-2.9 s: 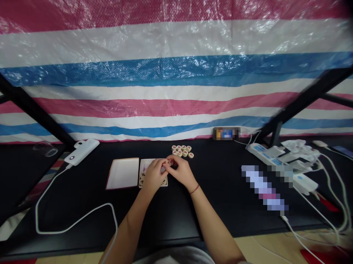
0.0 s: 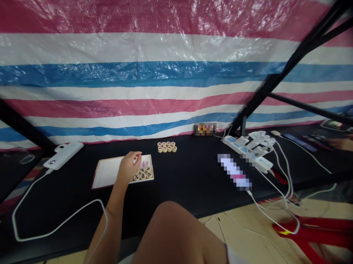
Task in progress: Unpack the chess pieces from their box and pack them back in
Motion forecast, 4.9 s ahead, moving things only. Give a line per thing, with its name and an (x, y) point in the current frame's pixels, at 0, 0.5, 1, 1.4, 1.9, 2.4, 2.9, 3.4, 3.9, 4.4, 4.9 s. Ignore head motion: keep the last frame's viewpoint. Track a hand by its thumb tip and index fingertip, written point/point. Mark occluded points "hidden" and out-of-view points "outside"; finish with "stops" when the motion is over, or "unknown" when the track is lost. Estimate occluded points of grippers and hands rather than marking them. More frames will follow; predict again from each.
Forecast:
round wooden chess piece: hidden hidden hidden hidden (129, 165) (132, 155) (156, 153) (158, 155) hidden hidden hidden
round wooden chess piece: hidden hidden hidden hidden hidden hidden (139, 156) (148, 162) (159, 155) stops
left hand: (139, 156)/(141, 154) (131, 165)/(133, 167) (131, 170)/(131, 171) (131, 173)/(131, 172) (131, 167)/(132, 165) (135, 156)/(134, 153) (142, 157)/(139, 154) (147, 165)/(149, 159) (142, 162)/(145, 161) (136, 164)/(136, 169) (137, 171)/(136, 172)

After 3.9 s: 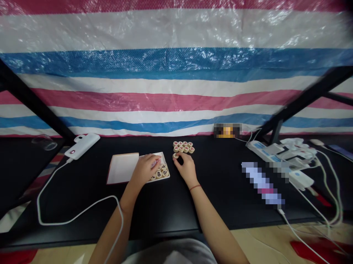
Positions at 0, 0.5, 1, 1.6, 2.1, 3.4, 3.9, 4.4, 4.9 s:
round wooden chess piece: hidden hidden hidden (163, 162) (183, 157) hidden hidden hidden hidden
round wooden chess piece: hidden hidden hidden hidden (153, 153) (182, 154) stops
left hand: (159, 161)/(162, 160) (152, 162)/(151, 167) (153, 169)/(150, 170) (164, 163)/(162, 162) (155, 155)/(152, 149) (158, 160)/(161, 155) (156, 163)/(156, 165) (159, 167)/(160, 167) (166, 161)/(165, 159)
right hand: (176, 158)/(175, 155) (171, 161)/(167, 157) (161, 165)/(161, 166) (162, 167)/(161, 162) (182, 159)/(185, 155) (182, 157)/(183, 155) (162, 176)/(164, 159) (160, 178)/(162, 162) (165, 167)/(165, 162)

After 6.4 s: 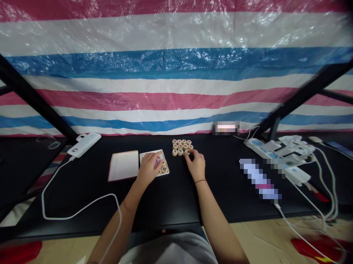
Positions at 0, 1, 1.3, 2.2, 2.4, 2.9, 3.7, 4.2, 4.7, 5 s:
round wooden chess piece: hidden (164, 160) (163, 157) (185, 154) (191, 154) (191, 154) hidden hidden hidden hidden
round wooden chess piece: hidden hidden hidden (163, 157) (168, 162) (195, 153) (192, 152) stops
round wooden chess piece: hidden hidden hidden hidden hidden hidden hidden hidden (162, 161) (178, 156)
left hand: (161, 160)/(163, 153) (164, 163)/(162, 164) (163, 158)/(161, 158) (164, 160)/(165, 154) (167, 164)/(169, 161) (166, 163)/(167, 154) (154, 158)/(157, 155) (148, 172)/(147, 171) (161, 162)/(160, 159) (160, 154)/(158, 152)
right hand: (187, 153)/(188, 152) (168, 160)/(162, 159) (167, 164)/(164, 156) (182, 155)/(181, 152) (165, 165)/(166, 161) (193, 155)/(195, 152) (193, 153)/(194, 150) (163, 159)/(165, 167) (161, 168)/(161, 159) (176, 157)/(176, 151)

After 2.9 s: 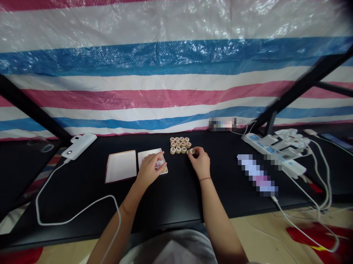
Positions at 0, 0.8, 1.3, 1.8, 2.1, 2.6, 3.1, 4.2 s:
round wooden chess piece: hidden hidden hidden (159, 161) (176, 155) hidden hidden hidden
round wooden chess piece: hidden hidden hidden hidden (153, 153) (163, 162) (175, 157) (174, 157)
left hand: (164, 162)/(164, 154) (151, 157)/(155, 154) (146, 172)/(145, 171) (158, 161)/(157, 159) (157, 153)/(155, 151) (163, 165)/(164, 159) (160, 161)/(160, 153) (154, 171)/(152, 171)
right hand: (190, 153)/(192, 150) (191, 151)/(191, 148) (160, 158)/(163, 166) (159, 168)/(159, 158) (173, 156)/(173, 150) (166, 164)/(168, 158) (175, 158)/(174, 155) (155, 175)/(161, 165)

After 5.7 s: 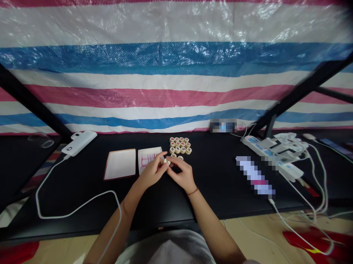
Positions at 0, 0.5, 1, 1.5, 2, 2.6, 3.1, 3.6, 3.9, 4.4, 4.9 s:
round wooden chess piece: (167, 161) (181, 157) stops
round wooden chess piece: hidden hidden hidden hidden (157, 166) (167, 161) (187, 157) (186, 159) hidden hidden hidden
round wooden chess piece: hidden hidden hidden hidden hidden hidden (159, 155) (180, 155) (186, 158) (185, 155) (184, 155)
left hand: (166, 163)/(167, 153) (157, 159)/(160, 158) (155, 158)/(158, 158) (158, 164)/(156, 167) (158, 166)/(157, 167) (164, 160)/(163, 159) (161, 159)/(162, 151) (168, 165)/(167, 154) (165, 166)/(163, 158) (166, 170)/(164, 165) (164, 168)/(167, 163)
right hand: (170, 166)/(167, 159) (181, 160)/(182, 158) (180, 159)/(181, 158) (159, 173)/(161, 157) (159, 173)/(160, 163) (168, 164)/(167, 158) (184, 157)/(184, 157) (181, 159)/(182, 155) (188, 161)/(187, 158) (186, 159)/(184, 155) (169, 172)/(164, 165)

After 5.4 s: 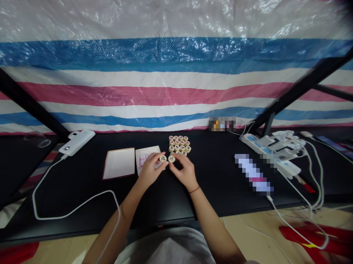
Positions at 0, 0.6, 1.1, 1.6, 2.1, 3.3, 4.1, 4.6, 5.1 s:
white chess box tray: (149, 159) (149, 159) (149, 159) (149, 159) (151, 159) (149, 155) (153, 149) stops
red-edged box lid: (119, 163) (119, 163) (119, 163) (119, 163) (119, 163) (120, 160) (127, 151) stops
folded paper chessboard: (146, 159) (146, 159) (146, 159) (146, 159) (153, 158) (180, 171) (181, 168) (185, 168) (185, 168)
round wooden chess piece: (172, 158) (189, 157) (189, 156) hidden hidden hidden hidden hidden hidden
round wooden chess piece: (163, 158) (165, 161) (197, 154) (189, 155) hidden (189, 155) stops
left hand: (165, 161)/(166, 153) (167, 164)/(166, 156) (171, 161)/(173, 151) (172, 156)/(172, 152) (159, 166)/(156, 162) (144, 168)/(141, 166) (146, 160)/(146, 158) (150, 167)/(148, 172) (151, 166)/(149, 173)
right hand: (173, 162)/(171, 156) (184, 157)/(184, 153) (195, 155)/(196, 151) (188, 158)/(190, 155) (185, 157)/(183, 156) (185, 169)/(184, 162) (173, 168)/(171, 168) (155, 171)/(157, 173) (156, 171)/(158, 175)

